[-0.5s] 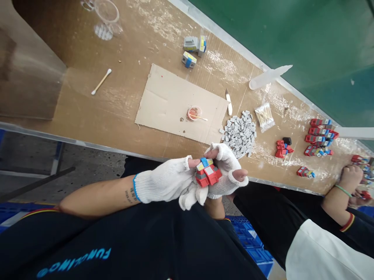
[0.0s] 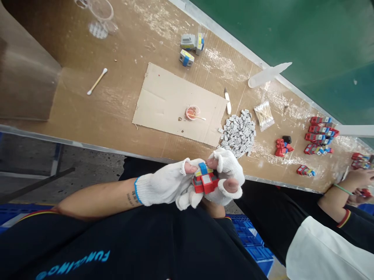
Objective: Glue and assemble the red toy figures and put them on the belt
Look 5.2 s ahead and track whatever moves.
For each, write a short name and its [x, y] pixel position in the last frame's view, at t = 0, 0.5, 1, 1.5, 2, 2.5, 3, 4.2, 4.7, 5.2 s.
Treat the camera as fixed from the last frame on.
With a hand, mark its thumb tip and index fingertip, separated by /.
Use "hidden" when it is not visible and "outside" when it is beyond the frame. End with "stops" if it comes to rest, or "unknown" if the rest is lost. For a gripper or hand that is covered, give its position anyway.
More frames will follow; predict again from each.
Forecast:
right hand: [231, 184]/[201, 170] [229, 177]/[209, 173] [228, 178]/[205, 173] [227, 177]/[204, 173] [225, 176]/[206, 173] [224, 176]/[205, 175] [223, 173]/[205, 176] [225, 150]/[204, 157] [331, 124]/[346, 139] unknown

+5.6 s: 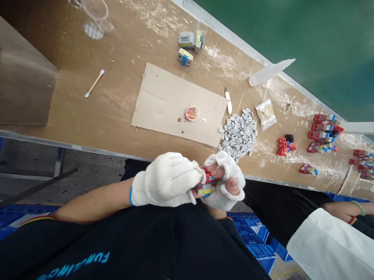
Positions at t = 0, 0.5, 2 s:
red toy figure with grey, yellow and blue end: [206, 182] [205, 182] [199, 142]
right hand: [231, 178]/[209, 181] [227, 178]/[207, 180] [188, 146]/[190, 120]

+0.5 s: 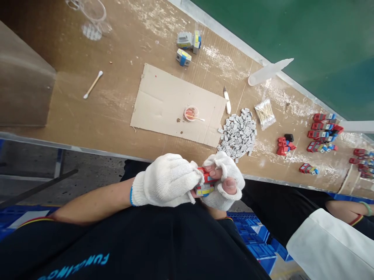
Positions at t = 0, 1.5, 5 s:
red toy figure with grey, yellow and blue end: [204, 182] [171, 131] [304, 89]
right hand: [226, 178]/[206, 180] [186, 147]/[189, 121] [198, 155]/[219, 137]

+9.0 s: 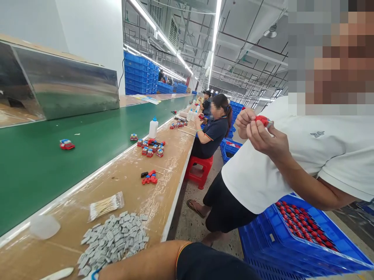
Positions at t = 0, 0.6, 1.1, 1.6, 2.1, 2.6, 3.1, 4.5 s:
right hand: [268, 126]/[244, 133] [251, 128]/[236, 140] outside outside outside outside outside outside

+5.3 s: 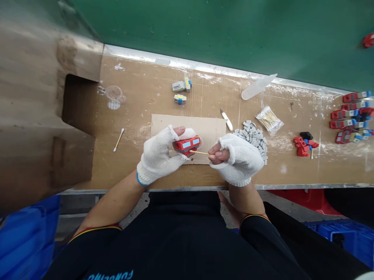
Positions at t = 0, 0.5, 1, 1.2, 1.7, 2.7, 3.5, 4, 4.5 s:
red toy cab with blue windows: [187, 145] [186, 145] [187, 146] [186, 146] [185, 145] [159, 128] [176, 133] [187, 147] [188, 153]
left hand: [194, 155]/[184, 128] [192, 154]/[182, 128] [191, 155]/[183, 130] [190, 156]/[180, 130] [189, 153]/[180, 128] [174, 134]/[157, 120] [183, 143]/[175, 127] [194, 162]/[189, 142] [193, 160]/[189, 147]

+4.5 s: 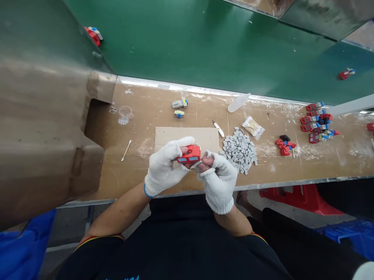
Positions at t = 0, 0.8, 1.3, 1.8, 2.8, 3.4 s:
red toy cab with blue windows: [189, 156] [188, 154] [187, 156] [188, 164] [182, 162] [181, 159]
small grey plastic plate: [199, 164] [194, 160] [193, 161] [191, 169] hidden hidden
left hand: [193, 162]/[190, 150] [192, 161]/[190, 149] [192, 163]/[186, 151] [193, 174]/[187, 161] [180, 170]/[179, 165] [176, 170]/[176, 164]
right hand: [198, 162]/[199, 164] [191, 156]/[194, 159] [189, 159]/[191, 162] [188, 166]/[190, 156] [176, 165]/[186, 167] [176, 164]/[183, 164]

